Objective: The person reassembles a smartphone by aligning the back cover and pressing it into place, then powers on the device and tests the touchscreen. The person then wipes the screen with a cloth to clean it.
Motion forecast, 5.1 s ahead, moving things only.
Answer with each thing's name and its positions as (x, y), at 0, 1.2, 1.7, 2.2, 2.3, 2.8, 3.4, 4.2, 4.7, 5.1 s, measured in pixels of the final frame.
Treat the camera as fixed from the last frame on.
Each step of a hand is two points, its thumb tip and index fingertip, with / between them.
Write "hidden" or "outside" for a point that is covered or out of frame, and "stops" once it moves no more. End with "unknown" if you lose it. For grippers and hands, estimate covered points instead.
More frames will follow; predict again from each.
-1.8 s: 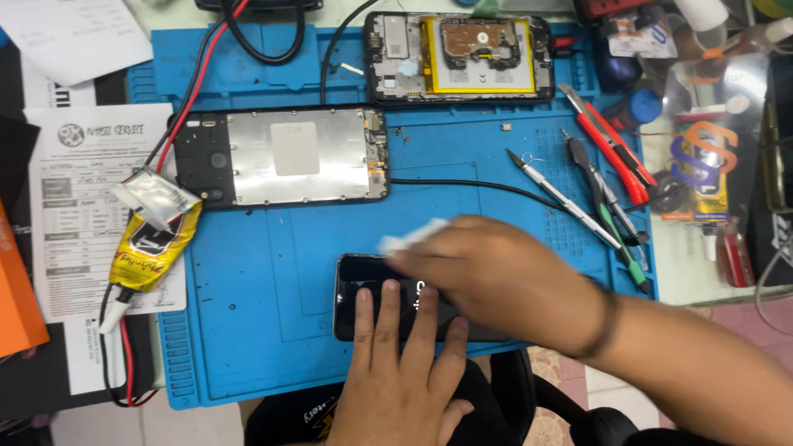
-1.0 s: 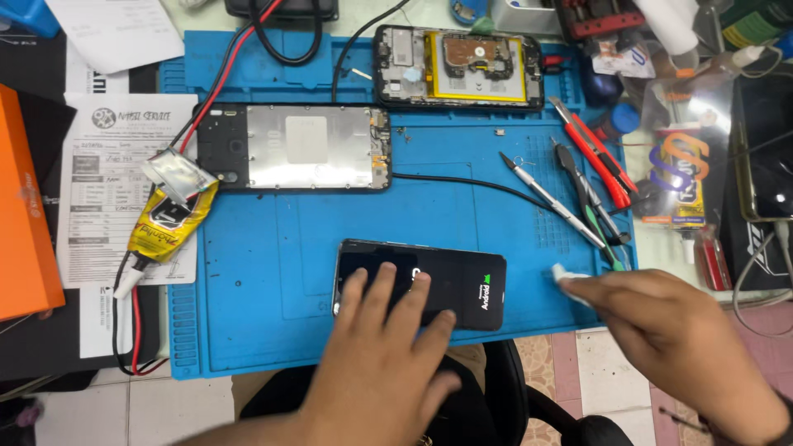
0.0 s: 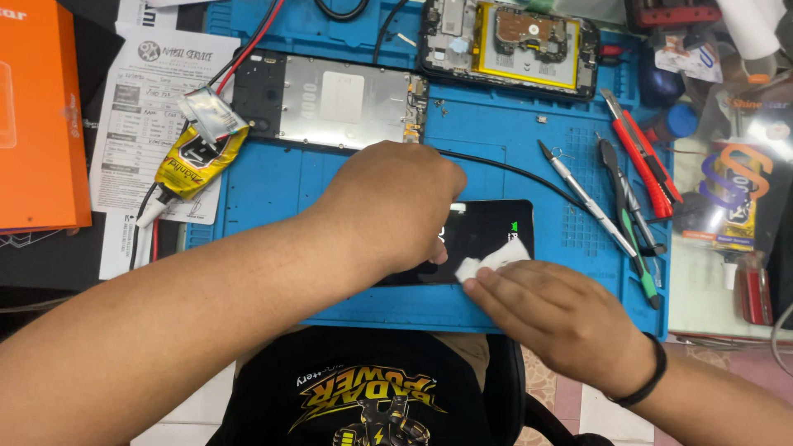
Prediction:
white cleaning cloth: (493, 261) (502, 264) (510, 265) (470, 266) (452, 271) (488, 271) (539, 271) (388, 272) (387, 273) (502, 269)
left hand: (436, 253)/(432, 211) (457, 243)/(461, 203) (457, 238)/(463, 208) (458, 236)/(465, 208) (458, 235)/(464, 211) (462, 233)/(469, 209) (460, 230)/(464, 210) (445, 248)/(457, 202) stops
right hand: (497, 313)/(469, 282) (517, 311)/(484, 280) (499, 307)/(472, 281) (484, 313)/(450, 280) (465, 318)/(434, 283) (507, 318)/(471, 286) (544, 316)/(515, 286) (425, 321)/(403, 293) (421, 323)/(399, 295) (504, 315)/(481, 291)

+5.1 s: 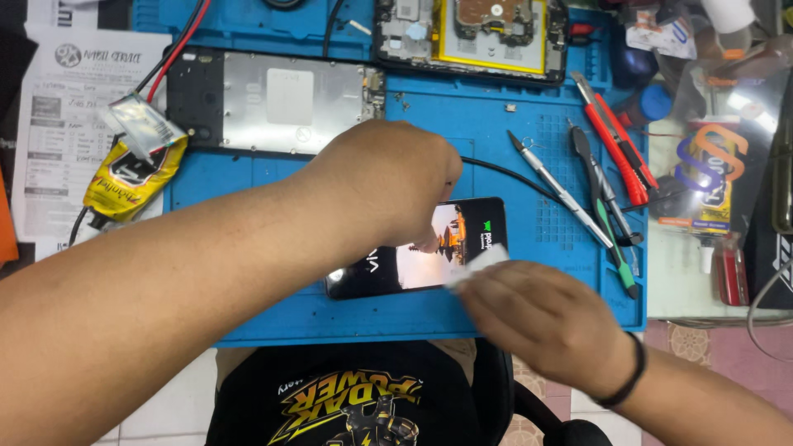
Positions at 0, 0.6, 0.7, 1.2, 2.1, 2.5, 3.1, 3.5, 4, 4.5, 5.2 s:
black Vivo smartphone: (416, 248) (416, 245) (415, 247) (367, 200) (396, 231) (396, 231) (396, 231) (396, 231) (396, 231) (396, 231) (405, 239)
white cleaning cloth: (478, 265) (596, 282) (606, 279) (603, 283) (538, 272) (496, 319) (481, 265) (498, 201) outside outside (623, 264)
left hand: (421, 248)/(429, 199) (419, 266)/(421, 196) (421, 271)/(417, 202) (369, 190)/(361, 160) (496, 361)/(474, 294) (479, 321)/(495, 289) (450, 282)/(446, 209) (424, 256)/(373, 167) (417, 294)/(398, 270) (434, 312)/(416, 288) (432, 312)/(456, 221)
right hand: (483, 312)/(458, 289) (597, 302)/(597, 291) (597, 292)/(609, 290) (619, 287)/(634, 268) (548, 293)/(570, 272) (499, 330)/(506, 285) (469, 234)/(479, 207) (475, 169)/(489, 148) outside outside (616, 246)/(608, 214)

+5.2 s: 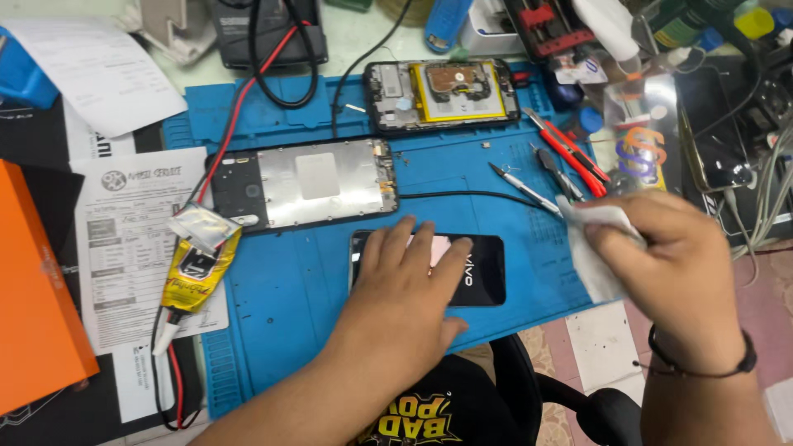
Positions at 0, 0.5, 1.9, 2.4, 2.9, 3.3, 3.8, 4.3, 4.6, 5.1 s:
black Vivo smartphone: (428, 268) (419, 279) (405, 292) (410, 287) (405, 287) (410, 284) (422, 278) stops
white cleaning cloth: (597, 245) (478, 314) (484, 277) (482, 288) (474, 245) (483, 273) (488, 332) (473, 308) (354, 341) (340, 349)
left hand: (458, 326)/(459, 244) (462, 358)/(445, 288) (455, 388)/(439, 311) (457, 383)/(445, 303) (448, 384)/(440, 304) (451, 381)/(447, 300) (450, 369)/(449, 294) (400, 281)/(394, 250) (390, 287)/(386, 245) (395, 278)/(397, 216)
right hand: (587, 233)/(574, 210) (485, 342)/(488, 302) (483, 319)/(482, 275) (484, 310)/(479, 266) (485, 301)/(475, 259) (490, 324)/(482, 287) (507, 340)/(494, 306) (496, 323)/(465, 301) (405, 348)/(369, 317) (398, 352)/(364, 325)

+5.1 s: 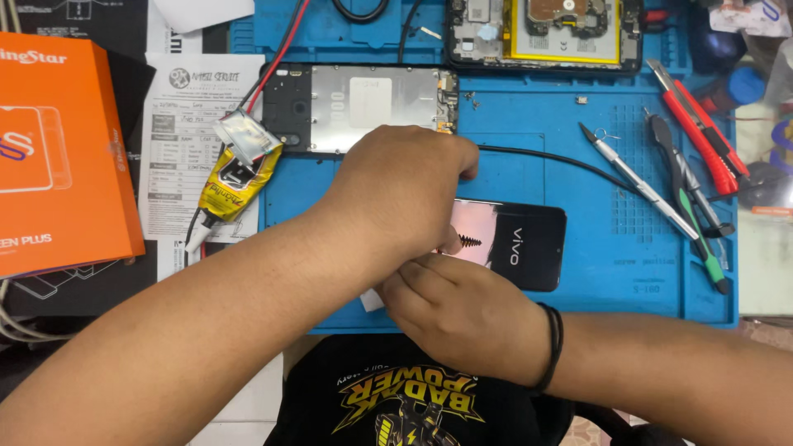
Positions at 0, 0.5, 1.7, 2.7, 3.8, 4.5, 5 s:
white cleaning cloth: (373, 299) (373, 297) (437, 209) (411, 204) (469, 195) (598, 289) (598, 266)
left hand: (446, 241)/(464, 173) (448, 247)/(465, 175) (544, 388)/(531, 293) (535, 369)/(538, 284) (526, 395)/(527, 293) (554, 413)/(521, 296) (549, 416)/(528, 293)
right hand: (432, 318)/(402, 281) (429, 318)/(397, 278) (477, 249)/(436, 215) (480, 242)/(430, 211) (534, 243)/(484, 215) (612, 316)/(617, 284) (588, 295)/(583, 254)

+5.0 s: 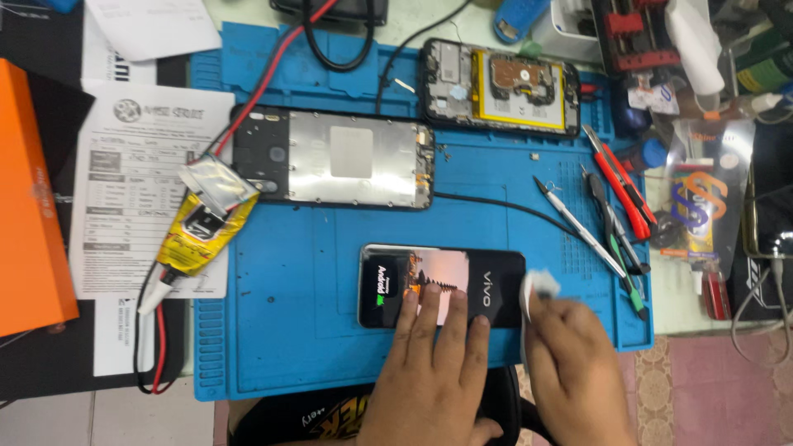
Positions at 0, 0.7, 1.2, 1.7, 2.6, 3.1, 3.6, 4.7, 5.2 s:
black Vivo smartphone: (441, 286) (466, 271) (464, 272) (447, 279) (418, 268) (392, 274) (399, 277) (394, 302) (407, 305)
white cleaning cloth: (537, 294) (375, 278) (384, 250) (473, 261) (589, 309) (567, 311) (504, 346) (480, 320) (497, 308)
left hand: (502, 436)/(480, 321) (509, 380)/(503, 319) (508, 378)/(504, 321) (502, 368)/(494, 311) (404, 247)/(395, 221) (418, 352)/(372, 307) (521, 405)/(516, 356) (454, 406)/(446, 332) (473, 417)/(463, 362)
right hand: (529, 319)/(524, 283) (405, 311)/(357, 284) (426, 309)/(382, 285) (529, 288)/(513, 264) (615, 315)/(612, 293) (582, 319)/(587, 292) (504, 407)/(534, 389) (471, 349)/(489, 299) (481, 339)/(495, 294)

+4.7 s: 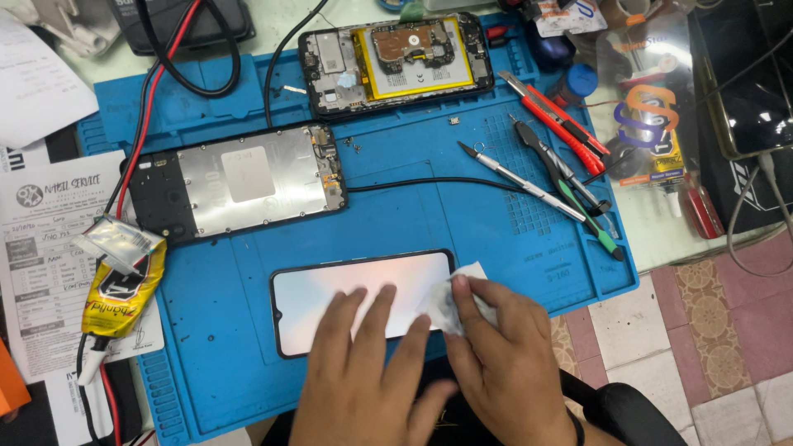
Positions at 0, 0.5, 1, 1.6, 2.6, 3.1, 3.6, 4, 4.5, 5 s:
black Vivo smartphone: (364, 302) (387, 301) (376, 304) (381, 303) (386, 293) (388, 294) (382, 295) (373, 298) (377, 296) (389, 283)
white cleaning cloth: (455, 300) (474, 282) (550, 307) (483, 296) (293, 253) (306, 252) (496, 268) (464, 233) (474, 238) (474, 298)
left hand: (446, 393)/(420, 320) (473, 399)/(453, 345) (363, 384)/(341, 359) (360, 356)/(268, 275) (377, 350)/(256, 266) (379, 347)/(258, 267) (371, 349)/(256, 270) (361, 352)/(240, 269) (358, 352)/(254, 269) (367, 400)/(286, 259)
right hand: (454, 331)/(457, 276) (466, 318)/(468, 269) (541, 330)/(550, 301) (466, 326)/(471, 298) (337, 289)/(304, 273) (366, 286)/(325, 274) (504, 321)/(502, 307) (464, 289)/(459, 275) (478, 296)/(478, 283) (496, 330)/(462, 313)

